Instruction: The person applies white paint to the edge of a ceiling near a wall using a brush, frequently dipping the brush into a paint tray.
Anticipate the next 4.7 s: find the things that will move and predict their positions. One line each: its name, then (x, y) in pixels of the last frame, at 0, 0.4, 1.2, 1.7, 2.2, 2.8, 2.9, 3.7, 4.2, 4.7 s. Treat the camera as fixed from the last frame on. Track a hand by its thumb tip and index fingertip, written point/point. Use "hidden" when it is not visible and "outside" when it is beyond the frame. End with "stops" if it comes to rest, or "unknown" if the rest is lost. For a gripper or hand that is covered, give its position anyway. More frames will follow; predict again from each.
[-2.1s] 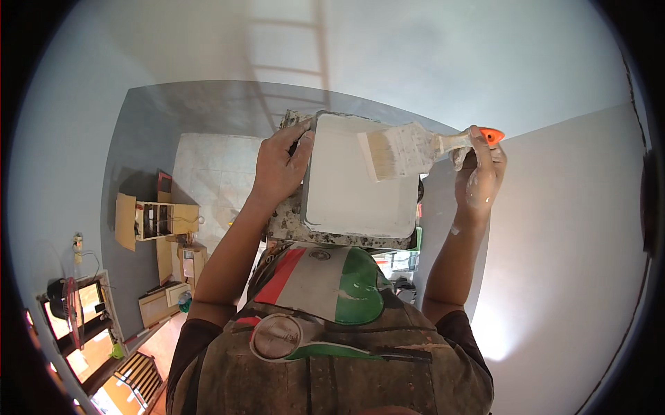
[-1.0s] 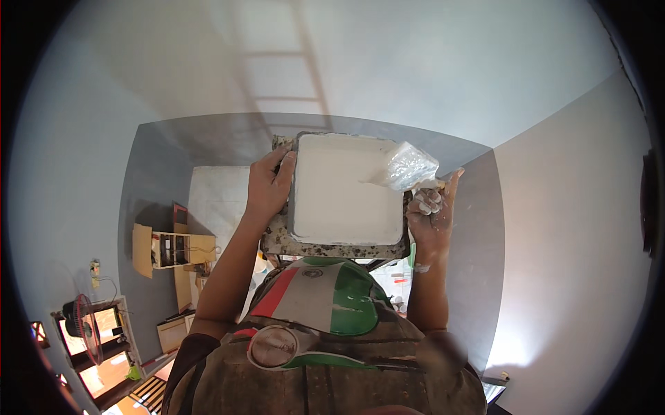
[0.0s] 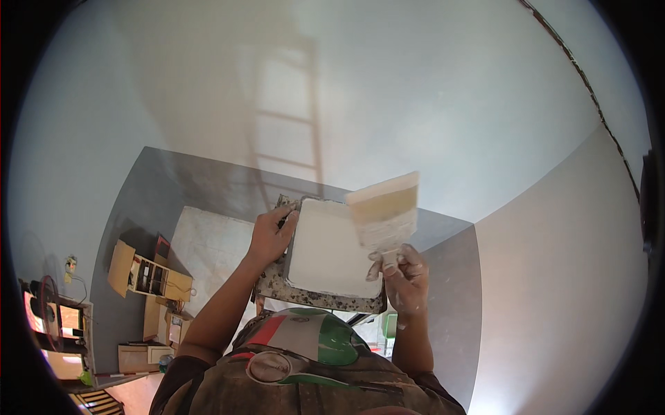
wide paintbrush with orange handle tip: (387, 230) (372, 221) (408, 208) (419, 210) (400, 245) (419, 261) (422, 261) (419, 257) (434, 256) (444, 156)
left hand: (295, 215)/(293, 210) (295, 214)/(296, 209) (296, 215)/(297, 208) (295, 215)/(294, 208) (296, 214)/(296, 208) (296, 212)/(297, 207) (296, 213)/(297, 207) (297, 212)/(297, 206) (297, 212)/(296, 206) (304, 224)/(299, 215)
right hand: (386, 266)/(386, 247) (368, 248)/(376, 231) (414, 237)/(426, 227) (415, 241)/(428, 229) (438, 262)/(428, 246) (455, 269)/(445, 259) (461, 269)/(450, 259) (448, 267)/(443, 255) (467, 261)/(464, 249) (463, 190)/(449, 186)

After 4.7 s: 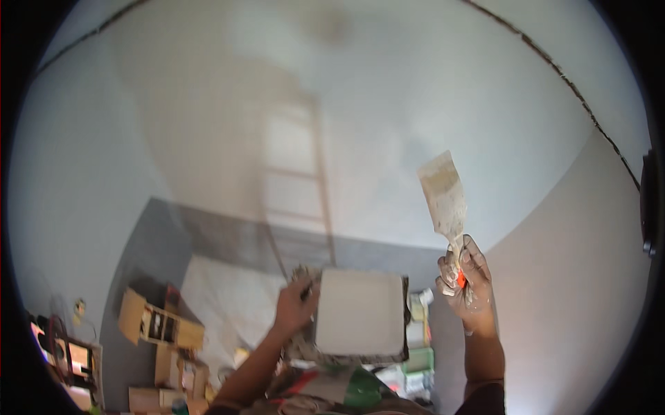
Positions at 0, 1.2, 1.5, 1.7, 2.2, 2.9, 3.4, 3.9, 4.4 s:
wide paintbrush with orange handle tip: (449, 218) outside outside outside outside outside outside outside outside
left hand: (320, 289)/(314, 280) (326, 284)/(326, 289) (321, 282)/(325, 286) (326, 283)/(328, 289) (326, 289)/(330, 282) (326, 284)/(330, 281) (336, 287)/(341, 287) (336, 287)/(342, 286) (327, 287)/(333, 286)
right hand: (468, 248)/(455, 245) outside outside outside outside outside outside outside outside

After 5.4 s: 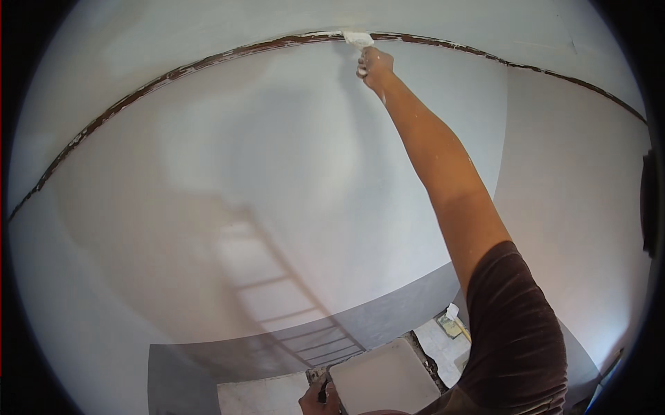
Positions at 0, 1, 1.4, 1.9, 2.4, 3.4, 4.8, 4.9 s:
wide paintbrush with orange handle tip: (362, 43) (280, 34) (302, 43) (333, 50) (362, 36) (335, 12) outside outside
left hand: (331, 385)/(328, 377) (324, 388)/(319, 380) (329, 382)/(326, 374) (330, 391)/(317, 380) (321, 397)/(310, 388) (321, 382)/(321, 374) (321, 377)/(320, 369) (322, 376)/(321, 369)
right hand: (361, 50)/(363, 52) (278, 49)/(283, 56) (299, 54)/(303, 57) (336, 62)/(340, 69) (361, 53)/(366, 58) (354, 63)/(368, 61) outside outside

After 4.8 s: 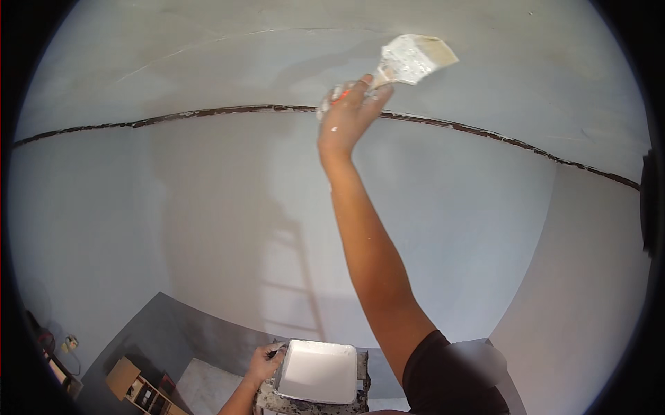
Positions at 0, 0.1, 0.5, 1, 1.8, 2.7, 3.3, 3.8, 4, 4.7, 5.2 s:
wide paintbrush with orange handle tip: (399, 65) (373, 60) (334, 81) (438, 79) (369, 67) (370, 39) (388, 74) (397, 53) (387, 81) (394, 73) (362, 63)
right hand: (367, 77)/(367, 79) (337, 77)/(336, 82) (326, 107)/(325, 118) (443, 101)/(432, 111) (358, 96)/(347, 111) (370, 71)/(377, 73) (386, 100)/(387, 116) (394, 77)/(394, 102) (383, 108)/(378, 130) (384, 101)/(373, 126) (358, 92)/(357, 109)

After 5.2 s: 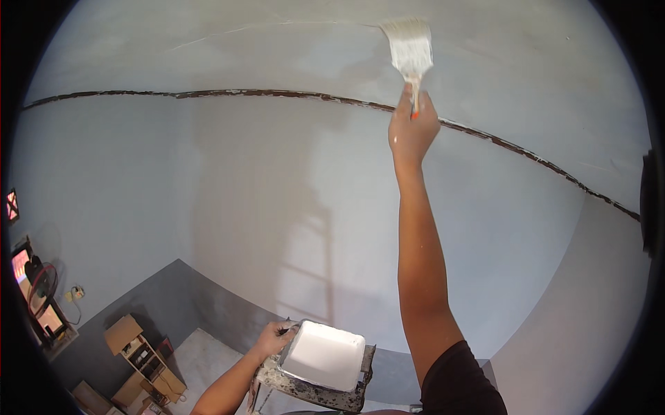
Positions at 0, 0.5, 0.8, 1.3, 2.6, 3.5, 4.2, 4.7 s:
wide paintbrush with orange handle tip: (412, 63) (413, 59) (384, 39) (366, 35) (487, 232) (412, 347) (404, 365) (411, 357)
right hand: (406, 89)/(404, 105) (402, 91)/(403, 104) (394, 72)/(402, 83) (374, 73)/(386, 81) (485, 258)/(482, 268) (402, 367)/(399, 364) (391, 388)/(383, 391) (396, 389)/(390, 396)

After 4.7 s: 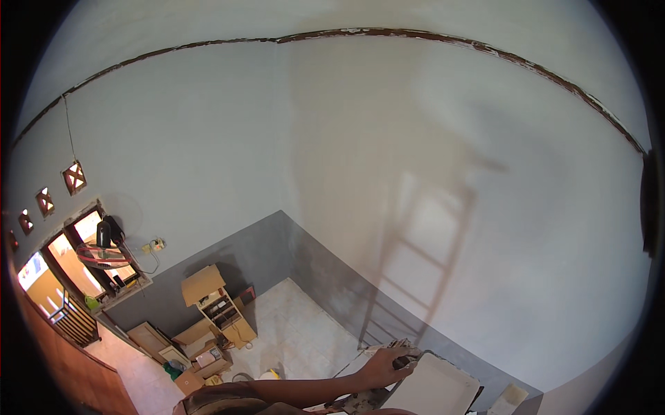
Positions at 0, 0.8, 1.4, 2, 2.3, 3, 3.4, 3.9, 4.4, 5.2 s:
wide paintbrush with orange handle tip: (504, 405) (490, 414) (480, 411) (472, 406) (486, 394) (505, 387) (500, 398) (489, 400) (484, 397) (465, 399)
left hand: (414, 365)/(414, 354) (400, 362)/(405, 351) (391, 351)/(394, 349) (403, 352)/(406, 347) (423, 357)/(427, 351) (449, 372)/(454, 367) (450, 374)/(458, 369) (443, 372)/(453, 366) (400, 355)/(406, 344) (407, 361)/(411, 354)
right hand: outside outside outside outside outside outside outside outside outside (469, 397)/(476, 400)

